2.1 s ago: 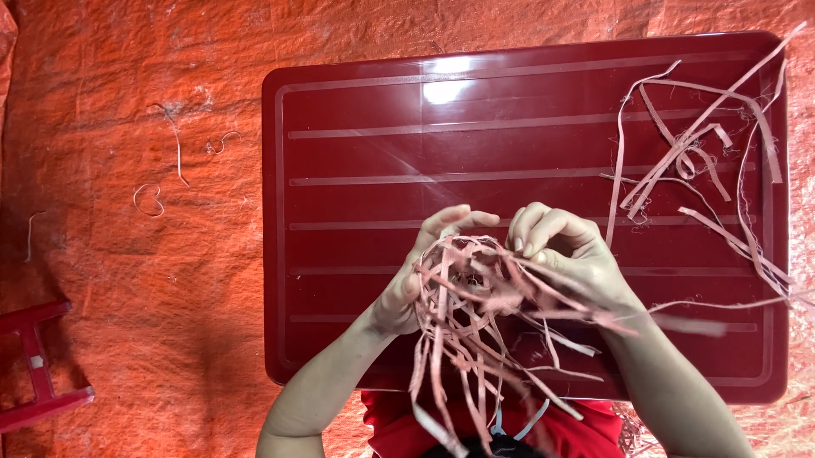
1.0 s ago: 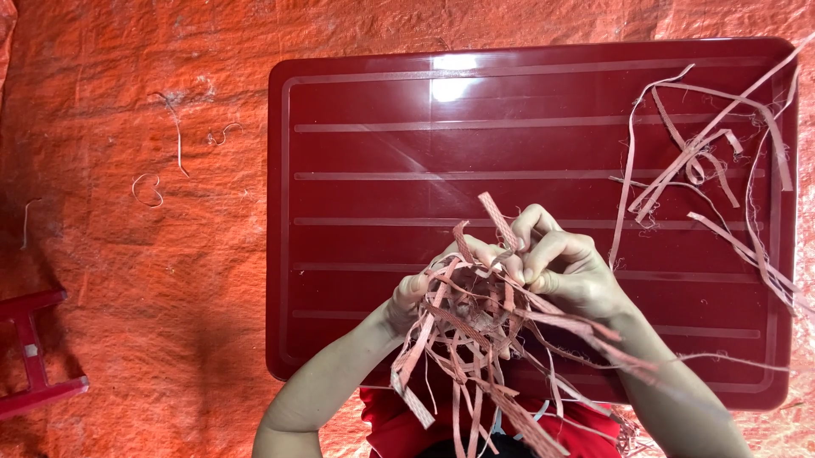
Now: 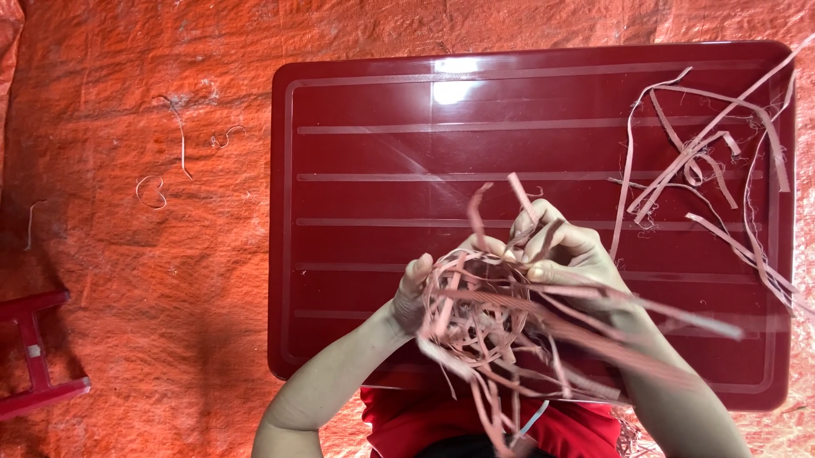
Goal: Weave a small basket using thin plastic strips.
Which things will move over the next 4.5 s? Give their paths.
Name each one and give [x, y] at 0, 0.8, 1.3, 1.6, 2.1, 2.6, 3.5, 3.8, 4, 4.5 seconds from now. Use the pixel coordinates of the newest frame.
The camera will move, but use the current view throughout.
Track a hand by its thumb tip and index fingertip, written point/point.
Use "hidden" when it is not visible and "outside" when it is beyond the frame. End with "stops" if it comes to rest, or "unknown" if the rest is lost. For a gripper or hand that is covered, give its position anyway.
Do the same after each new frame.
pink woven strip basket: [476, 303] [476, 280] [473, 294] [473, 299] [478, 303] [485, 309] [475, 286] [469, 285] [464, 288] [467, 280]
left hand: [427, 263]/[500, 253] [415, 252]/[473, 220] [412, 266]/[475, 241] [416, 265]/[481, 240] [421, 270]/[488, 248] [429, 276]/[489, 256] [422, 250]/[484, 207] [406, 240]/[487, 218] [409, 242]/[486, 229] [409, 281]/[459, 212]
right hand: [526, 275]/[519, 270] [542, 260]/[542, 257] [532, 272]/[527, 267] [525, 273]/[525, 269] [529, 274]/[529, 272] [526, 270]/[531, 276] [531, 285]/[530, 268] [536, 283]/[537, 268] [529, 288]/[525, 273] [531, 280]/[532, 273]

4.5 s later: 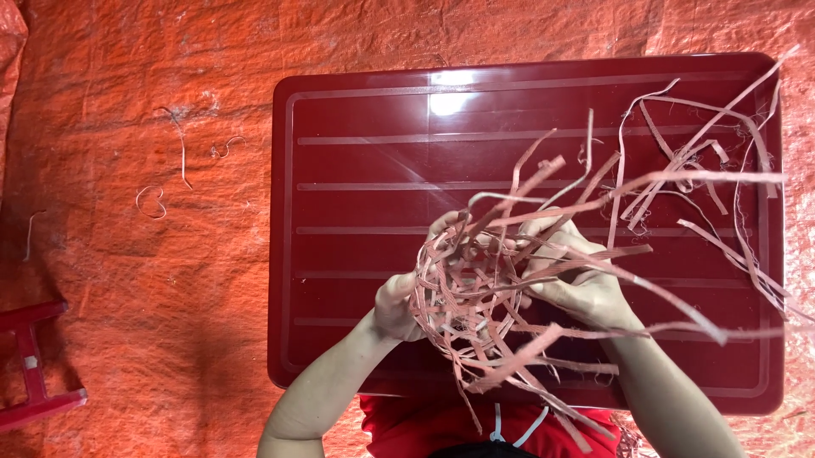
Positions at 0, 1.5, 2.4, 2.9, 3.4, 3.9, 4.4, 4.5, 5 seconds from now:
pink woven strip basket: [467, 282] [468, 277] [450, 310] [451, 310] [454, 309] [456, 305] [464, 272] [464, 264] [497, 258]
left hand: [410, 283]/[458, 216] [376, 285]/[448, 204] [461, 351]/[444, 257] [466, 330]/[460, 240] [440, 339]/[448, 252] [427, 337]/[449, 255] [405, 261]/[458, 225] [403, 256]/[458, 231] [416, 222]/[440, 202]
right hand: [530, 283]/[531, 276] [527, 315]/[528, 298] [525, 304]/[514, 269] [527, 312]/[532, 260] [517, 309]/[513, 284] [516, 305]/[524, 292] [518, 288]/[532, 279] [521, 285]/[532, 275] [541, 268]/[558, 268]

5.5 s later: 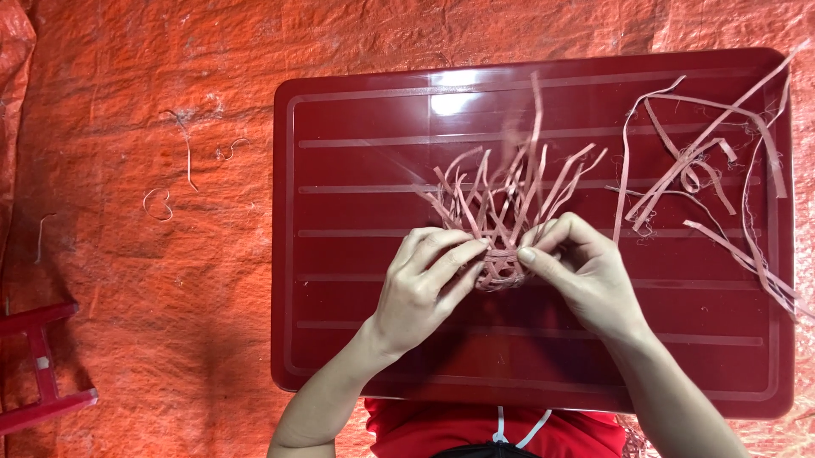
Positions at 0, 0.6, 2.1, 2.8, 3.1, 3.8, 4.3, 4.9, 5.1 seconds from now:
pink woven strip basket: [498, 251] [483, 250] [497, 243] [486, 240] [480, 235] [490, 250] [488, 239] [504, 242] [505, 244]
left hand: [478, 259]/[485, 243] [474, 268]/[483, 254] [493, 271]/[513, 262] [483, 270]/[478, 235] [480, 261]/[481, 234] [495, 279]/[521, 281] [479, 263]/[508, 253] [491, 270]/[512, 253] [494, 276]/[520, 257]
right hand: [521, 256]/[533, 259] [511, 256]/[524, 255] [545, 250]/[543, 229] [538, 267]/[531, 257] [515, 277]/[509, 261] [525, 250]/[527, 217] [570, 254]/[536, 257] [559, 225]/[573, 206] [543, 231]/[574, 201]

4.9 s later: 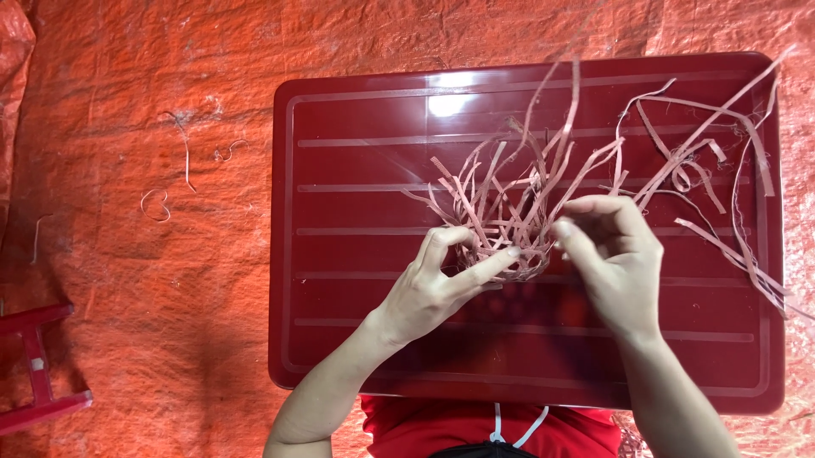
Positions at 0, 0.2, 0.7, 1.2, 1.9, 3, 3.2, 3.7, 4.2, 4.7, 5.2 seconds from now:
pink woven strip basket: [503, 242] [504, 243] [497, 243] [483, 236] [483, 236] [531, 223] [508, 253] [487, 273] [486, 280] [484, 286] [481, 279]
left hand: [490, 270]/[511, 252] [493, 275]/[519, 256] [492, 277]/[515, 254] [482, 267]/[500, 238] [470, 254]/[505, 259] [383, 308]/[353, 310] [377, 209]/[383, 185] [459, 234]/[467, 230] [460, 241]/[465, 240] [457, 252]/[459, 252] [459, 239]/[462, 251]
right hand: [557, 225]/[571, 207] [541, 231]/[571, 202] [544, 243]/[556, 198] [527, 256]/[527, 249] [579, 230]/[577, 196] [553, 318]/[546, 187] [529, 306]/[512, 187] [533, 325]/[497, 223] [542, 325]/[497, 227] [536, 323]/[490, 238] [553, 324]/[499, 228]

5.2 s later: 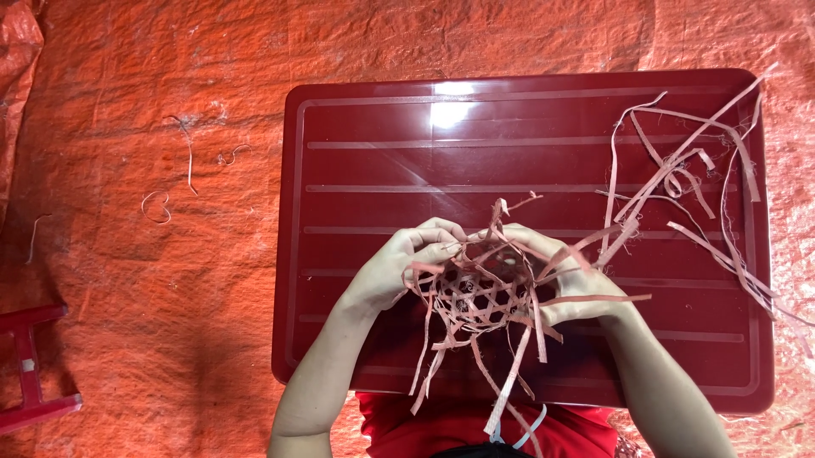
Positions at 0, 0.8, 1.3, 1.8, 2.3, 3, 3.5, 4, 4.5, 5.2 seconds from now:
pink woven strip basket: [481, 284] [460, 223] [455, 221] [478, 227] [519, 245] [518, 256] [525, 258] [505, 232] [490, 222] [500, 225]
left hand: [460, 245]/[463, 256] [425, 221]/[426, 216] [424, 228]/[424, 225] [454, 242]/[448, 233] [497, 269]/[493, 251] [489, 273]/[491, 255] [508, 297]/[502, 248] [489, 263]/[480, 233] [483, 256]/[475, 228] [492, 259]/[498, 231]
right hand: [551, 328]/[499, 235] [646, 296]/[644, 313] [506, 373]/[502, 386] [499, 279]/[481, 249] [503, 266]/[488, 238] [500, 265]/[495, 241] [506, 259]/[508, 240] [511, 257]/[513, 245] [518, 263]/[521, 254] [510, 239]/[513, 234]

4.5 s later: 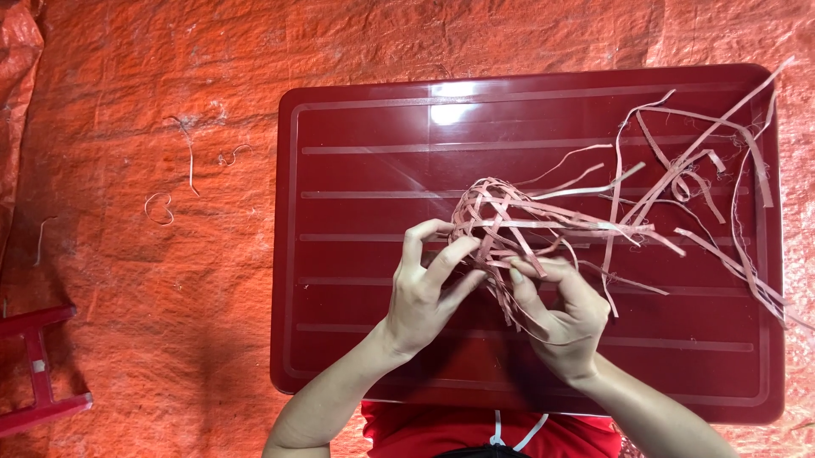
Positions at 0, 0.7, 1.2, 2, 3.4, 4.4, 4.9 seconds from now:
pink woven strip basket: [489, 233] [499, 235] [507, 237] [451, 200] [504, 260] [482, 271] [479, 265]
left hand: [481, 268]/[473, 240] [491, 271]/[496, 243] [497, 274]/[503, 242] [415, 222]/[406, 215] [446, 281]/[448, 267] [445, 271]/[442, 262] [437, 246]/[436, 248]
right hand: [518, 274]/[521, 265] [510, 250]/[513, 245] [513, 251]/[519, 244] [506, 450]/[505, 439] [550, 294]/[519, 205] [520, 298]/[491, 229] [529, 299]/[506, 233]

